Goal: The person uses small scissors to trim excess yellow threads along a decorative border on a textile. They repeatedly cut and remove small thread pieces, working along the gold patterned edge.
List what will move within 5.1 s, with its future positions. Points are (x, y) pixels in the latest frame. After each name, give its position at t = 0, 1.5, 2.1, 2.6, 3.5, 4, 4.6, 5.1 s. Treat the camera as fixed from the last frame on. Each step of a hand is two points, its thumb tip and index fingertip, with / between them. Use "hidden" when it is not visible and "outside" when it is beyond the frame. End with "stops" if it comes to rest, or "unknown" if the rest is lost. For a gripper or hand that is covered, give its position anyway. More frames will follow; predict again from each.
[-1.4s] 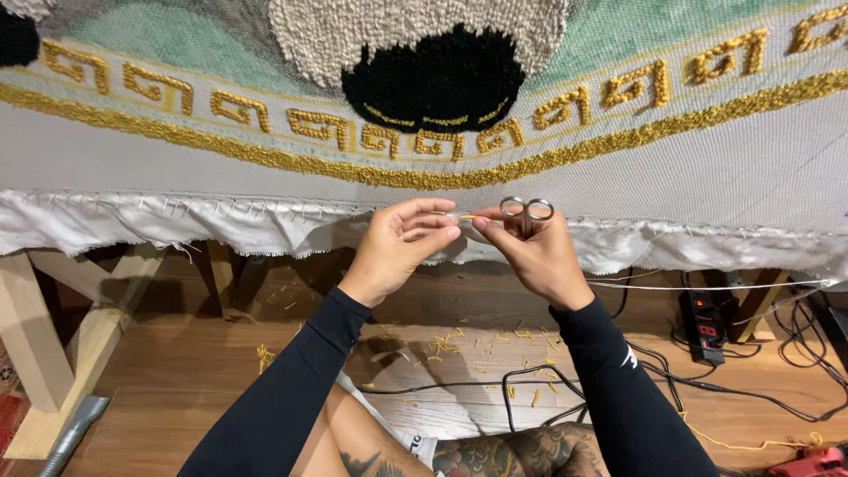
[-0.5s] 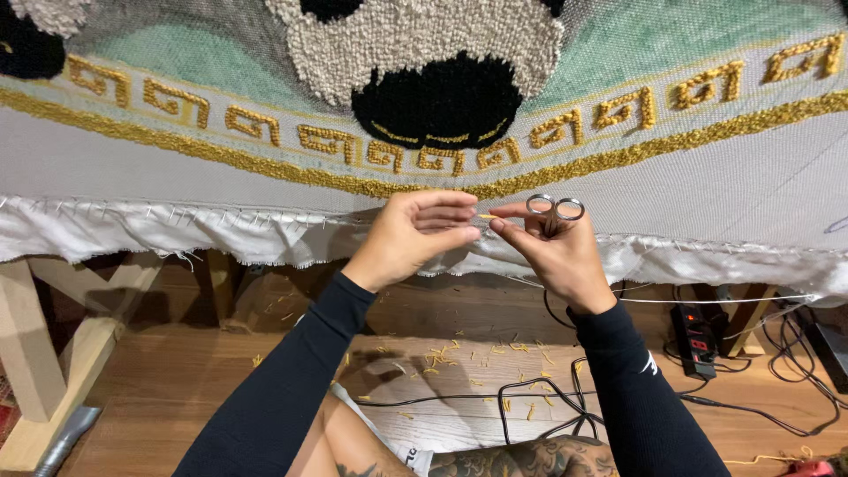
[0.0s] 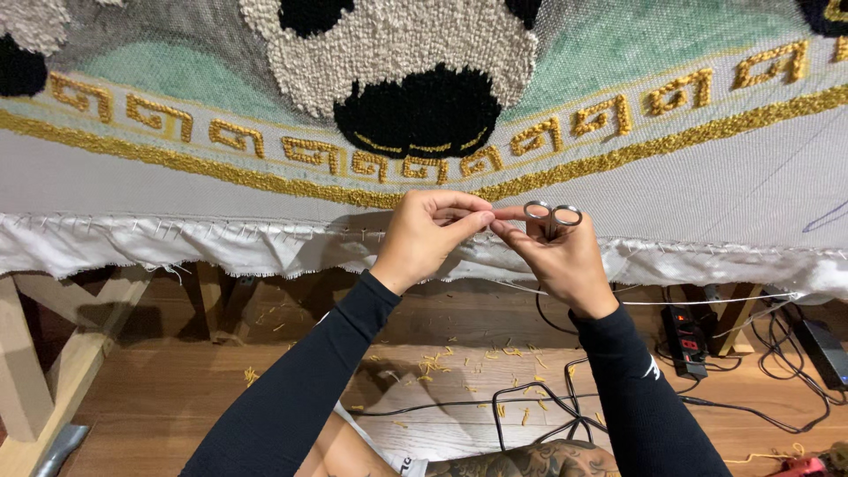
small silver scissors: (551, 225) (625, 191) (655, 194) (633, 212) (616, 204) (626, 207) (605, 199) (612, 199)
short yellow yarn piece: (490, 219) (535, 199) (536, 173) (541, 167) (542, 162) stops
left hand: (484, 217)/(489, 209) (524, 208)/(526, 199) (531, 187)/(528, 179) (536, 178)/(522, 160) (537, 169)/(514, 156) (539, 165)/(518, 155) stops
right hand: (500, 230)/(494, 217) (596, 198)/(571, 191) (648, 182)/(648, 176) (594, 196)/(595, 178) (577, 181)/(573, 166) (584, 184)/(581, 170) (567, 178)/(569, 163) (575, 179)/(576, 167)

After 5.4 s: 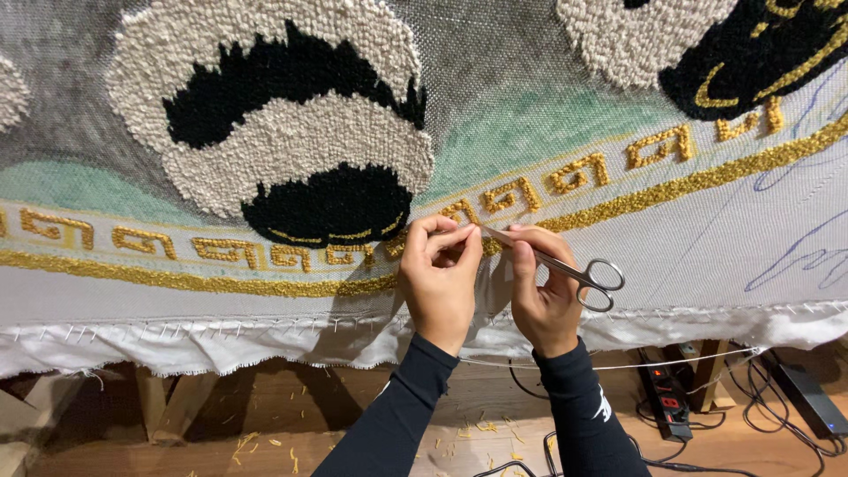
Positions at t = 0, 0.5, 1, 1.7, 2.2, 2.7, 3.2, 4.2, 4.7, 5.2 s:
left hand: (476, 230)/(457, 229) (476, 227)/(456, 227) (486, 240)/(462, 228) (477, 238)/(476, 229) (476, 238)/(469, 235) stops

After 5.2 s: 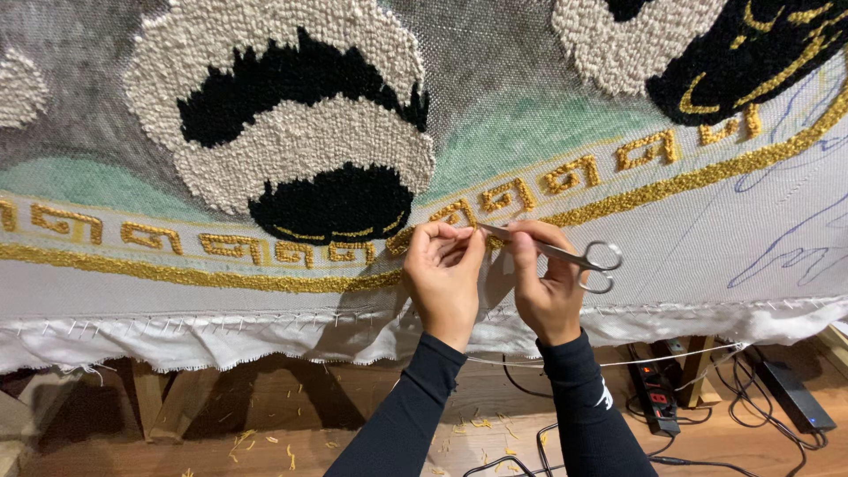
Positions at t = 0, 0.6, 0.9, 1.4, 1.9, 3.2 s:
left hand: (480, 234)/(460, 234) (478, 243)/(463, 209) stops

